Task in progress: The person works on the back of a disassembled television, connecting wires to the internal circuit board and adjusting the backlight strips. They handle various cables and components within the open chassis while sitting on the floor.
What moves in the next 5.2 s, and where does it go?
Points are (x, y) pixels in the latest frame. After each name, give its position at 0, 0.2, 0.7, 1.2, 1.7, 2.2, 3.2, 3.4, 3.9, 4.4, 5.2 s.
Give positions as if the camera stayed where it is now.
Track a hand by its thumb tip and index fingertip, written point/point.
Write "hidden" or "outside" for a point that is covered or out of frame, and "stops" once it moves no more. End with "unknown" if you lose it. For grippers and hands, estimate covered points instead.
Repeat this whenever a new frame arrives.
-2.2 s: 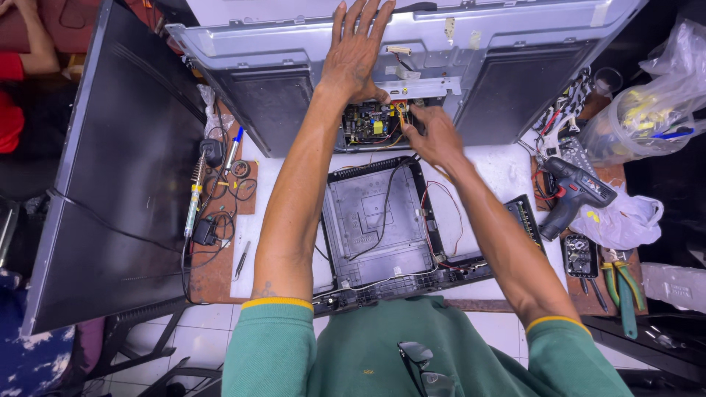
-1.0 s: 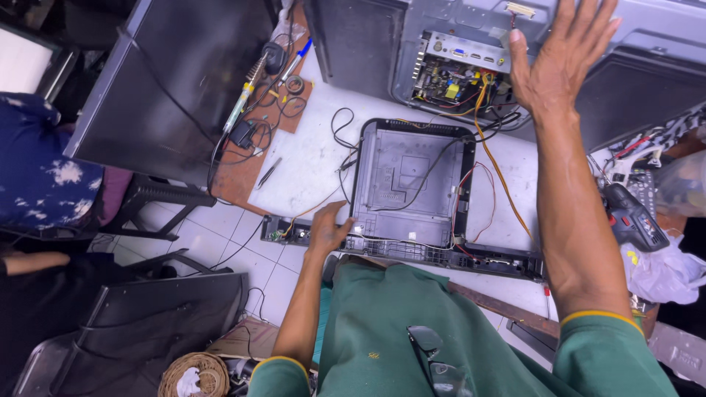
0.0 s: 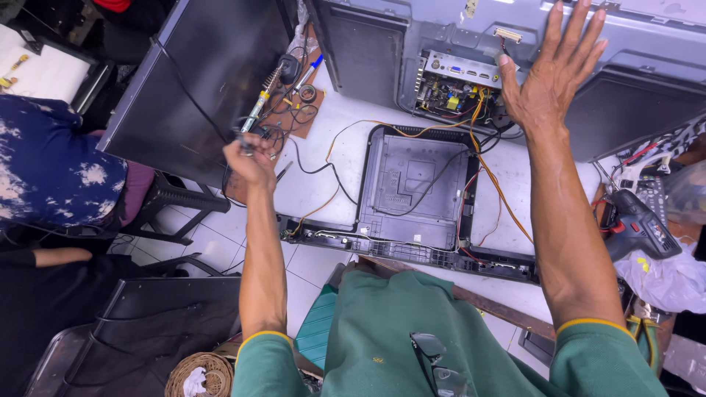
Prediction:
grey metal TV chassis with backlight strips: (502, 50) (501, 51) (491, 68) (488, 61) (489, 49) (488, 53) (469, 102) (448, 135) (437, 152) (439, 155) (443, 159)
black plastic TV back cover: (416, 201) (416, 201) (416, 201) (416, 201) (416, 201) (416, 201) (416, 201) (416, 201) (405, 231) (411, 235) (392, 242)
black power cord with plug: (247, 148) (194, 148) (269, 141) (303, 159) (345, 151) (432, 67) (443, 78) (401, 137) (378, 194) stops
left hand: (240, 143)/(249, 144) (180, 152)/(198, 144) (263, 131)/(276, 136) (300, 148)/(309, 156) (363, 143)/(361, 144) (459, 60)/(424, 2) (467, 80)/(457, 37) (428, 135)/(407, 118) (394, 193)/(380, 181) (399, 189)/(382, 177) (401, 191)/(385, 180)
right hand: (501, 53)/(561, 7) (500, 53)/(561, 7) (493, 77)/(552, 33) (515, 86)/(551, 24) (519, 77)/(553, 15) (537, 86)/(556, 22) (474, 192)/(486, 186) (508, 180)/(477, 166) (468, 200)/(449, 189) (452, 239)/(469, 235) (432, 270)/(445, 256)

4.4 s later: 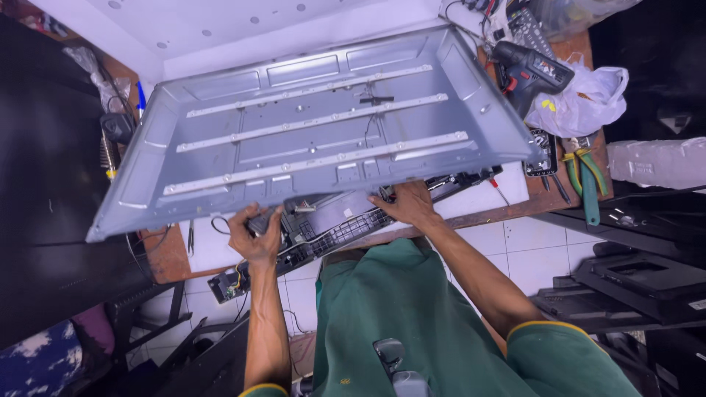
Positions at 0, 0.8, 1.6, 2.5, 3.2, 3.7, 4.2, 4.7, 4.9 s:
grey metal TV chassis with backlight strips: (314, 127) (319, 129) (314, 135) (289, 166) (293, 186) (282, 197) (189, 231) stops
black plastic TV back cover: (342, 215) (330, 231) (332, 230) (321, 219) stops
black power cord with plug: (259, 223) (262, 225) (273, 232) (260, 224) (266, 247) (249, 261) (203, 317) (180, 323) (142, 334)
yellow-orange ribbon wire: (380, 147) (380, 147) (380, 147) (425, 178) (446, 197) stops
left hand: (281, 205)/(256, 206) (283, 207)/(259, 208) (291, 219)/(270, 219) (277, 209)/(255, 211) (280, 241)/(269, 236) (262, 255)/(255, 252) (201, 324)/(207, 308) (195, 318)/(188, 315) (156, 323)/(145, 328)
right hand: (373, 202)/(389, 185) (373, 242)/(379, 220) (388, 227)/(391, 215) (422, 198)/(426, 182) (359, 249)/(355, 240) (342, 250)/(340, 239) (268, 296)/(274, 261) (194, 332)/(161, 323) (139, 351)/(114, 338)

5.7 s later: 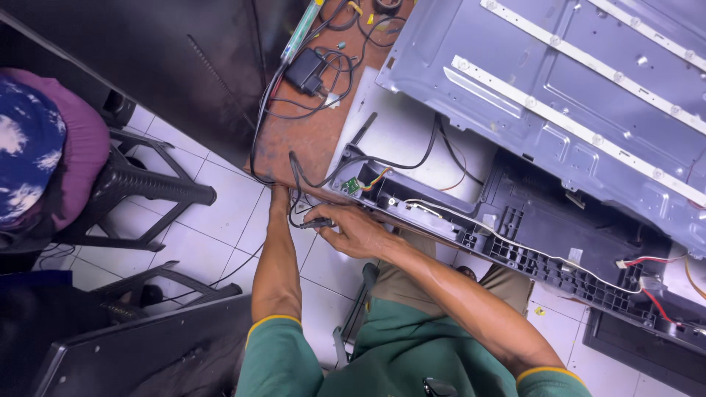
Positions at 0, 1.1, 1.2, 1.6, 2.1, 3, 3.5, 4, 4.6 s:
black power cord with plug: (318, 223) (295, 215) (294, 215) (294, 217) (289, 218) (289, 206) (288, 199) (285, 202) (288, 207)
white power strip: hidden (295, 199) (294, 204) (285, 213) (288, 226) (286, 224) (284, 223) (288, 218) (292, 220)
left hand: (290, 156)/(292, 158) (285, 170)/(271, 161) (282, 177)/(268, 167) (272, 190)/(262, 185) (268, 198)/(276, 201) (274, 200)/(275, 199) (270, 199)/(270, 195) (262, 194)/(278, 200) (267, 194)/(284, 200)
right hand: (318, 228)/(304, 219) (300, 224)/(285, 218) (300, 226)/(284, 220) (291, 235)/(282, 226) (289, 227)/(281, 219) (286, 218)/(285, 214) (286, 213)/(282, 207) (288, 221)/(288, 215) (296, 225)/(297, 221)

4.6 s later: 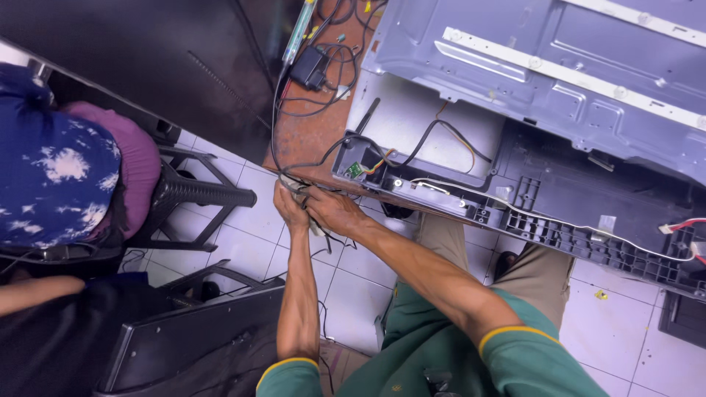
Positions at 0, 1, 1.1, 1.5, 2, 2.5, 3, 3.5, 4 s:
white power strip: (304, 206) (299, 194) (301, 192) hidden hidden hidden hidden hidden hidden
left hand: (278, 184)/(296, 188) (274, 184)/(280, 171) (279, 184)/(282, 170) (289, 204)/(250, 198) (381, 175)/(380, 166) (368, 164)/(368, 159) (395, 174)/(373, 167) (514, 179)/(501, 155) outside
right hand: (308, 210)/(309, 206) (388, 257)/(378, 250) (400, 255)/(392, 249) (448, 260)/(438, 252) (504, 259)/(492, 247) (517, 262)/(505, 251) (638, 267)/(627, 242) outside outside

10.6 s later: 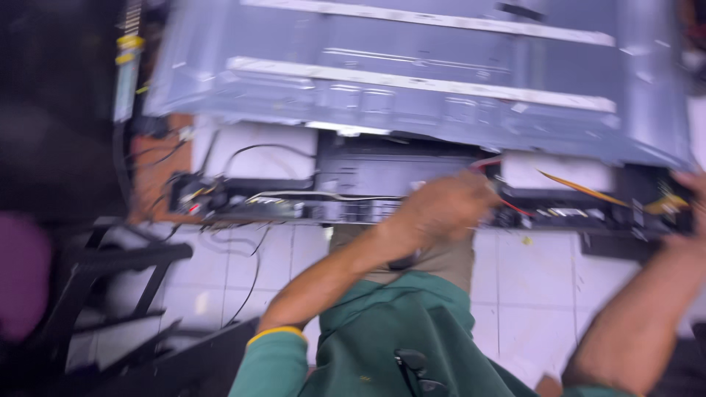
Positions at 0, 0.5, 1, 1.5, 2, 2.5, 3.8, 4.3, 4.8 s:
grey metal TV chassis with backlight strips: (425, 24) (434, 26) (435, 17) outside outside outside (436, 25) (421, 22) (428, 22)
yellow-orange ribbon wire: (585, 190) (585, 190) (567, 183) (580, 194) (551, 226) (574, 227) (579, 208) stops
left hand: (481, 215)/(494, 203) (467, 140)/(452, 134) (505, 78)/(480, 72) (532, 37)/(502, 36) (538, 25)/(509, 27) (536, 42)/(510, 39) (481, 125)/(475, 123) (475, 120)/(465, 122) (474, 143)/(462, 139)

